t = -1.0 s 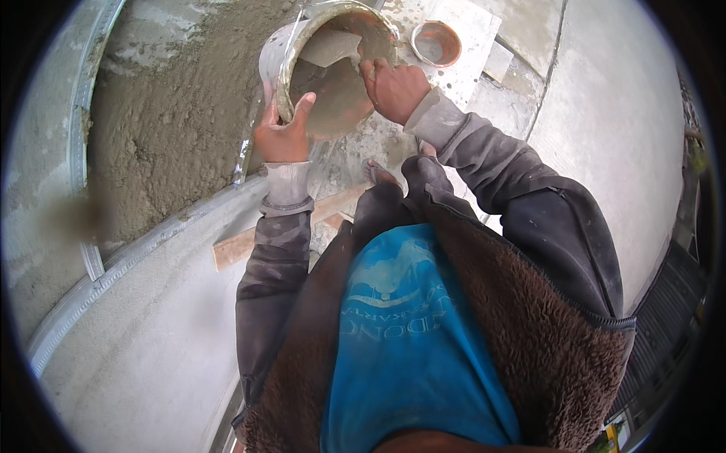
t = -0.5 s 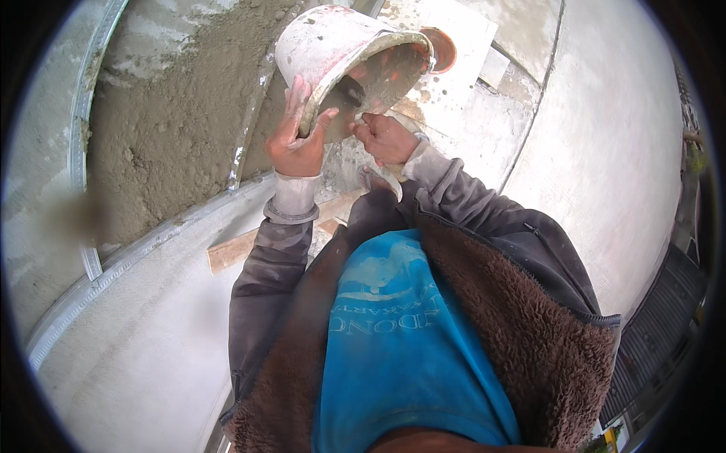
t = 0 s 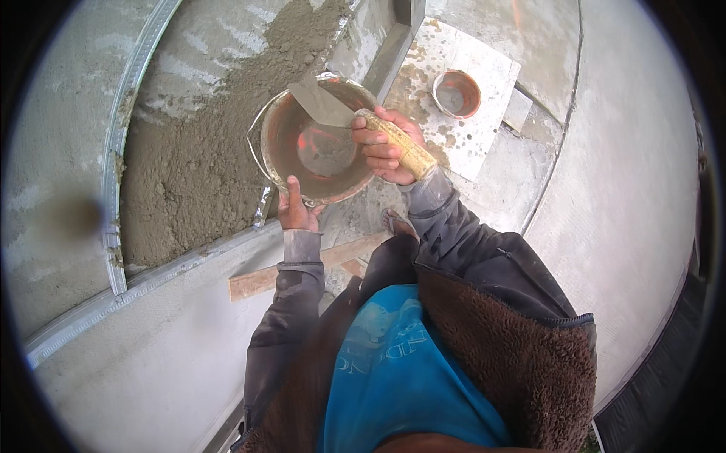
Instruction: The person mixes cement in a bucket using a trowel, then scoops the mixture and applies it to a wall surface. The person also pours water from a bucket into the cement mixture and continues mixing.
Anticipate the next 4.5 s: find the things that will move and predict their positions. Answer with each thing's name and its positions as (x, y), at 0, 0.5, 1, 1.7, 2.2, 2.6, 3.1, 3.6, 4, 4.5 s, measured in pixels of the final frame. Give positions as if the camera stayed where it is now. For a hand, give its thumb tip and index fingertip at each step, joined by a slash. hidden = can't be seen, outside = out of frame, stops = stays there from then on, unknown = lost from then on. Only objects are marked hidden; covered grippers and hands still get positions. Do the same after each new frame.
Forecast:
mortar-coated bucket with wire handle: (323, 140) (350, 120) (368, 135) (336, 219) (336, 242) (334, 244) (339, 243) (339, 237) (355, 219) (373, 248)
trowel with wooden handle: (356, 127) (385, 132) (371, 168) (351, 76) (346, 87) (334, 111) (299, 190) (308, 76) (412, 165) (425, 142)
left hand: (292, 177)/(291, 173) (331, 144)/(321, 139) (342, 161)/(327, 150) (321, 242)/(317, 241) (320, 264)/(317, 263) (320, 266)/(319, 266) (321, 268)/(317, 267) (323, 260)/(319, 260) (344, 242)/(337, 243) (374, 272)/(374, 279)
right hand: (373, 112)/(364, 126) (406, 156)/(405, 149) (376, 178)/(373, 187) (333, 89)/(332, 95) (336, 86)/(337, 93) (321, 117)/(323, 124) (303, 193)/(300, 203) (299, 99)/(307, 98) (415, 192)/(419, 183) (434, 146)/(438, 143)

